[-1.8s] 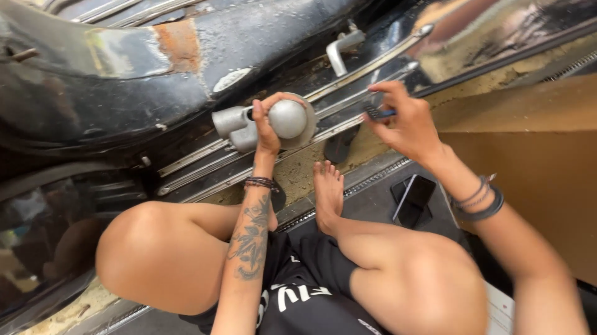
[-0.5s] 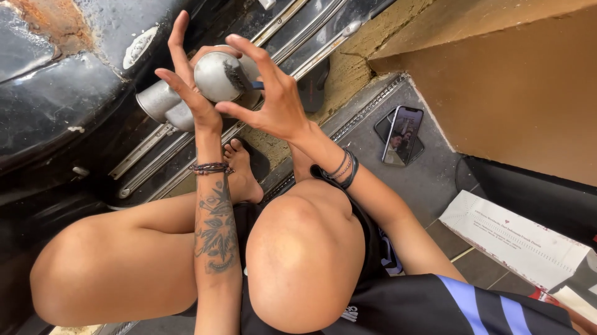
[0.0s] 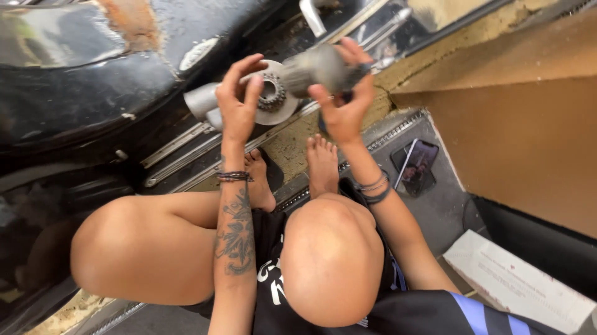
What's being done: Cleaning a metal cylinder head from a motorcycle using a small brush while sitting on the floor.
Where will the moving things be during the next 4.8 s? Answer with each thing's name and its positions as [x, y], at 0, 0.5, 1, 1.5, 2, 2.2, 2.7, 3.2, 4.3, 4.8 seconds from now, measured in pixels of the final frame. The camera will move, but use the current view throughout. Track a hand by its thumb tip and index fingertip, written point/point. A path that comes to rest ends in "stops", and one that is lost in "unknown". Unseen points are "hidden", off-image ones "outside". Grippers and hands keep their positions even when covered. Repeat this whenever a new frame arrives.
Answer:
small blue-handled brush: [354, 77] [335, 64] [328, 55] [367, 112] [387, 44] [372, 34] [365, 30] [367, 53] [250, 75] [263, 72]
grey cast metal housing with round port: [209, 104] [209, 104] [209, 104] [209, 104] [209, 104] [209, 104] [209, 104] [209, 104] [230, 107] [225, 99]
dome-topped metal cylinder: [317, 71] [323, 61] [315, 53] [316, 58] [316, 58] [316, 58] [316, 58] [316, 58] hidden hidden
metal disc with central gear: [270, 92] [263, 87] [260, 83] [327, 87] [353, 42] [342, 40] [336, 39] [342, 55] stops
left hand: [261, 79]/[259, 56] [278, 104]/[269, 73] [278, 96]/[266, 72] [341, 101]/[326, 74] [316, 83]/[313, 40] [311, 86]/[309, 48] [309, 86]/[307, 52] [310, 90]/[308, 61] [201, 122]/[189, 116] [202, 113]/[190, 112]
right hand: [310, 86]/[345, 41] [308, 70]/[337, 36] [298, 63]/[329, 26] [342, 93]/[346, 93] [376, 37]/[371, 49] [362, 34]/[362, 43] [364, 39]/[371, 17] [364, 60]/[361, 38] [258, 85]/[244, 69] [271, 79]/[246, 58]

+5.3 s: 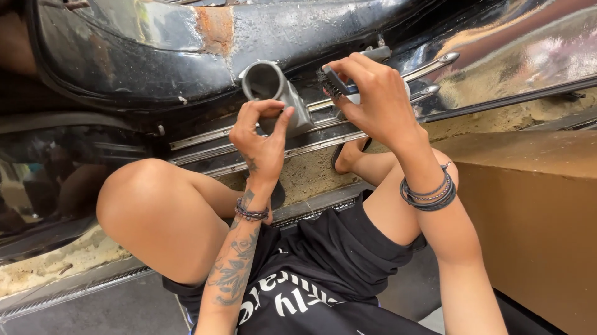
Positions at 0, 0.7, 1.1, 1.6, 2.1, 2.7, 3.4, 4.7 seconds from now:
small blue-handled brush: [343, 87] [357, 86] [340, 91] [331, 89] [325, 89] [315, 110] [302, 99] [404, 27]
grey cast metal housing with round port: [278, 100] [328, 83] [332, 85] [311, 98] [305, 96] [299, 129] [292, 116] [304, 3]
left hand: [292, 111]/[281, 106] [337, 102]/[331, 92] [339, 99]/[330, 85] unknown
right hand: [337, 95]/[327, 71] [337, 96]/[354, 90] [347, 96]/[349, 94] [337, 97]/[336, 90] [332, 98]/[331, 91] [325, 124]/[324, 115] [312, 103]/[308, 93] outside

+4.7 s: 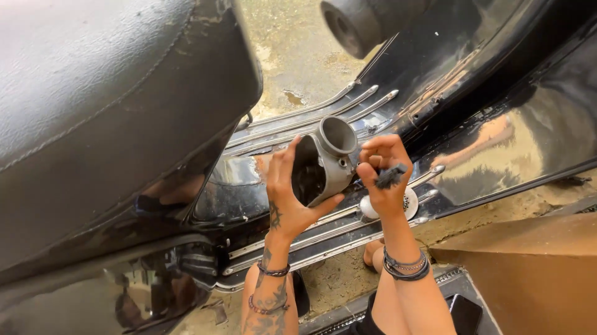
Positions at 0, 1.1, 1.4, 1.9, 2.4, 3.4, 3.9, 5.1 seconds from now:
small blue-handled brush: [384, 180] [389, 163] [393, 171] [401, 166] [392, 168] [395, 167] [407, 170] [404, 173]
grey cast metal housing with round port: [323, 163] [326, 155] [326, 154] [327, 154] [323, 151] [325, 153] [331, 151] [338, 152]
small metal screw: [355, 165] [357, 152] [359, 154] [360, 152] [357, 148] [362, 147] [367, 147] [373, 150]
left hand: [348, 194]/[302, 133] [351, 184]/[300, 129] [354, 184]/[303, 127] [353, 184]/[300, 128] [353, 179]/[297, 128] [355, 177]/[300, 130] [360, 176]/[306, 129] [367, 179]/[311, 130]
right hand: [357, 159]/[360, 148] [351, 151]/[359, 148] [359, 155]/[355, 146] [357, 155]/[363, 146] [357, 147]/[352, 138] [359, 149]/[376, 130] [372, 148]/[384, 130] [367, 152]/[390, 128]

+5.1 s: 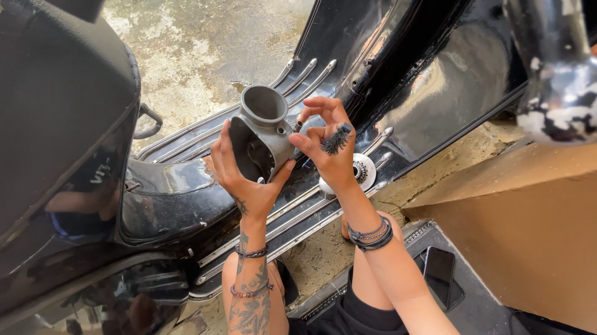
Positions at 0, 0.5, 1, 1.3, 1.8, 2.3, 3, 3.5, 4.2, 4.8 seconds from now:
small blue-handled brush: [332, 142] [333, 135] [336, 136] [335, 135] [335, 135] [334, 130] [324, 155] [296, 208] [335, 124] [322, 151]
grey cast metal housing with round port: [261, 136] [259, 136] [258, 134] [259, 134] [261, 132] [262, 133] [247, 131] [246, 130] [259, 140] [261, 147]
small metal screw: [298, 127] [297, 121] [296, 120] [297, 119] [299, 117] [304, 118] hidden hidden hidden [266, 219]
left hand: [299, 157]/[227, 119] [297, 155]/[225, 120] [294, 152]/[224, 118] [295, 152]/[226, 117] [295, 152]/[229, 115] [297, 155]/[230, 115] [285, 152]/[214, 119] [281, 148]/[213, 122] [296, 165]/[226, 124] [297, 177]/[233, 126]
right hand: [292, 130]/[308, 101] [291, 124]/[307, 96] [298, 121]/[310, 92] [301, 118]/[310, 98] [299, 118]/[310, 96] [295, 122]/[305, 113] [317, 170]/[307, 160] [303, 209]/[293, 205] [344, 114]/[336, 121] [305, 172]/[321, 153]

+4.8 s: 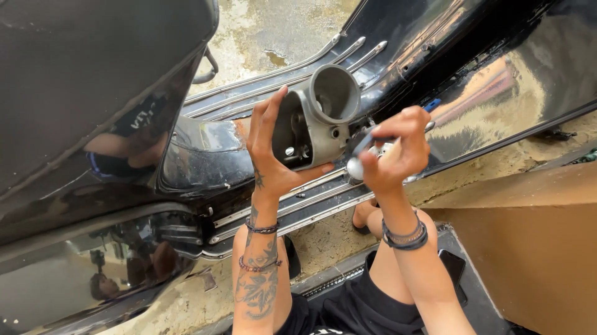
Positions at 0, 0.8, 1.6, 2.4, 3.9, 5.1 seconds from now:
small blue-handled brush: [378, 136] [368, 145] [371, 151] [375, 140] [384, 132] [369, 133]
grey cast metal housing with round port: [312, 121] [316, 125] [316, 130] [315, 136] [317, 130] [320, 127]
left hand: [340, 159]/[290, 93] [342, 160]/[296, 96] [339, 171]/[298, 98] [340, 187]/[299, 98] [341, 181]/[303, 97] [344, 176]/[304, 100]
right hand: [358, 154]/[372, 138] [349, 165]/[371, 144] [352, 177]/[377, 150] [361, 162]/[388, 132] [368, 148]/[381, 126] [381, 130]/[373, 118]

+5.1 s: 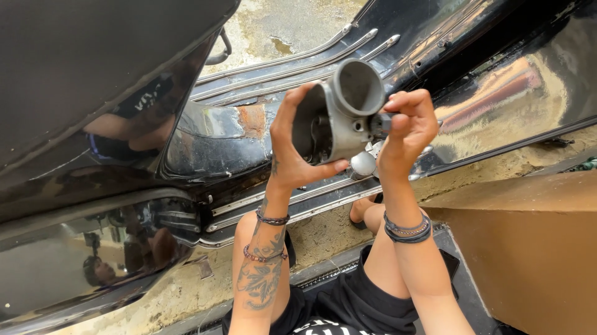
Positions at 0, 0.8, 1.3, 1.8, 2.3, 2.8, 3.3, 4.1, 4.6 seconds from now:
small blue-handled brush: [384, 122] [374, 107] [382, 113] [367, 106] [356, 99] [358, 99] [377, 109] [373, 105] [378, 102]
grey cast metal housing with round port: [334, 114] [316, 108] [314, 107] [318, 107] [311, 105] [312, 109] [302, 103] [308, 104] [307, 99]
left hand: [356, 166]/[319, 84] [357, 129]/[307, 77] [354, 114]/[310, 75] [355, 118]/[316, 77] [348, 115]/[312, 73] [351, 119]/[320, 77] [344, 111]/[291, 71] [347, 124]/[299, 74] [343, 124]/[289, 74]
right hand: [399, 119]/[387, 107] [373, 97]/[387, 104] [353, 99]/[372, 116] [361, 102]/[369, 118] [358, 104]/[359, 112] [358, 106]/[363, 113] [367, 109]/[379, 95] [363, 109]/[366, 101] [368, 105]/[370, 93]

